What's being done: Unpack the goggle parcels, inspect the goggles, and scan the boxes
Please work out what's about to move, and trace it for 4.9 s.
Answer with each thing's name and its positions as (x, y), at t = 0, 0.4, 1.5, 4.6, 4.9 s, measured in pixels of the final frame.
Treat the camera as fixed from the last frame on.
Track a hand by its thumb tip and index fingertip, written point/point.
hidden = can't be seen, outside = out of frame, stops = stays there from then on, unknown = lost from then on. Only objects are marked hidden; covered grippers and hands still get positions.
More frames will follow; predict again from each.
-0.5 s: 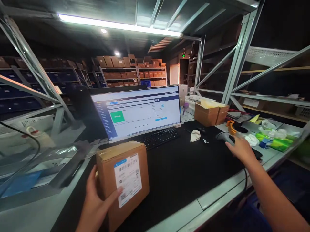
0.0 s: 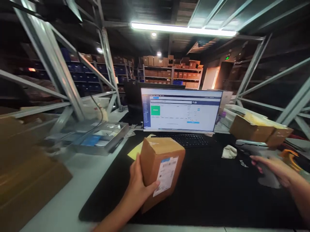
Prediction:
small cardboard parcel with shipping label: (161, 171) (155, 167) (115, 115) (163, 175) (158, 175)
gray handheld barcode scanner: (259, 158) (204, 170) (269, 167) stops
left hand: (156, 177)/(136, 153) (152, 171)/(131, 154) (103, 102)/(111, 113) (152, 189)/(163, 159) (151, 186)/(153, 172)
right hand: (247, 156)/(252, 162) (197, 190)/(203, 192) (234, 149)/(236, 151) (223, 141)/(225, 144) (205, 145)/(200, 144)

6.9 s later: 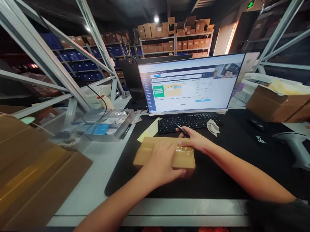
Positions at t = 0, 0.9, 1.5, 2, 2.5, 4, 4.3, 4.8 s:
small cardboard parcel with shipping label: (165, 158) (166, 157) (168, 156) (168, 159) (166, 158) (168, 166) (169, 165) (167, 164)
slim black box cutter: (184, 132) (186, 133) (187, 131) (187, 134) (201, 139) (200, 158) (203, 163) (211, 127)
left hand: (185, 171)/(178, 151) (188, 175)/(174, 161) (175, 153)/(166, 156) (167, 156)/(164, 166) (161, 135)/(152, 147) (157, 146)/(149, 159) (160, 148)/(153, 161) (160, 149)/(153, 163)
right hand: (177, 144)/(177, 132) (181, 147)/(179, 134) (180, 144)/(180, 133) (180, 148)/(179, 136) (205, 141)/(194, 137) (205, 161)/(192, 156) (208, 163)/(196, 158) (210, 130)/(204, 126)

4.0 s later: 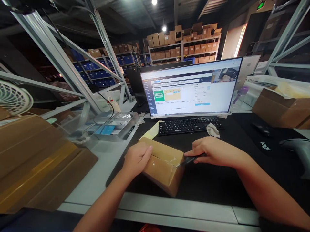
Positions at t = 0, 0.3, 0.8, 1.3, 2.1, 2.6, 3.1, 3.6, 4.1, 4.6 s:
small cardboard parcel with shipping label: (159, 165) (160, 164) (158, 163) (158, 164) (155, 173) (132, 173) (146, 160) (143, 160) (144, 159) (143, 165)
slim black box cutter: (190, 159) (194, 165) (206, 129) (174, 144) (169, 159) (173, 154) (175, 166) (171, 165) (174, 145) (176, 153)
left hand: (150, 146)/(142, 157) (153, 147)/(145, 159) (153, 149)/(146, 161) (150, 151)/(146, 165) (139, 173)/(131, 161) (136, 158)/(141, 157) (143, 153)/(143, 151) (139, 156)/(137, 164) (134, 161)/(136, 162) (121, 166)/(128, 169)
right hand: (194, 162)/(183, 157) (199, 165)/(187, 160) (204, 133)/(199, 128) (170, 151)/(169, 146) (168, 162)/(165, 160) (174, 157)/(167, 154) (180, 168)/(172, 164) (179, 165)/(171, 163) (182, 145)/(177, 142) (184, 154)/(178, 152)

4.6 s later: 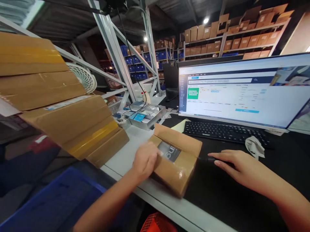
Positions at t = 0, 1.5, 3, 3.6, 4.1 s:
small cardboard parcel with shipping label: (173, 160) (177, 164) (168, 165) (163, 166) (165, 163)
slim black box cutter: (210, 159) (209, 156) hidden (278, 158) (278, 158)
left hand: (155, 153)/(158, 158) (182, 148)/(186, 146) (157, 181)/(158, 173) (148, 179)/(139, 149) (148, 175)/(139, 154)
right hand: (217, 163)/(208, 157) (213, 159)/(206, 153) (231, 146)/(223, 136) (210, 172)/(194, 157) unknown

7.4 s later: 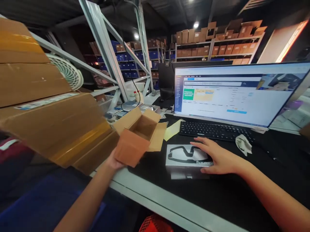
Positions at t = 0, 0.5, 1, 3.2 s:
small cardboard parcel with shipping label: (138, 137) (121, 140) stops
white goggle box with goggles picture: (188, 160) (190, 161) (230, 138) (230, 143)
translucent pouch with black strap: hidden hidden (189, 162) (174, 154)
left hand: (126, 143)/(136, 142) (124, 167)/(91, 163) (180, 180)/(177, 150) (159, 122)/(164, 125)
right hand: (203, 171)/(191, 144) (200, 166)/(189, 142) (238, 146)/(236, 118) (247, 152)/(234, 123)

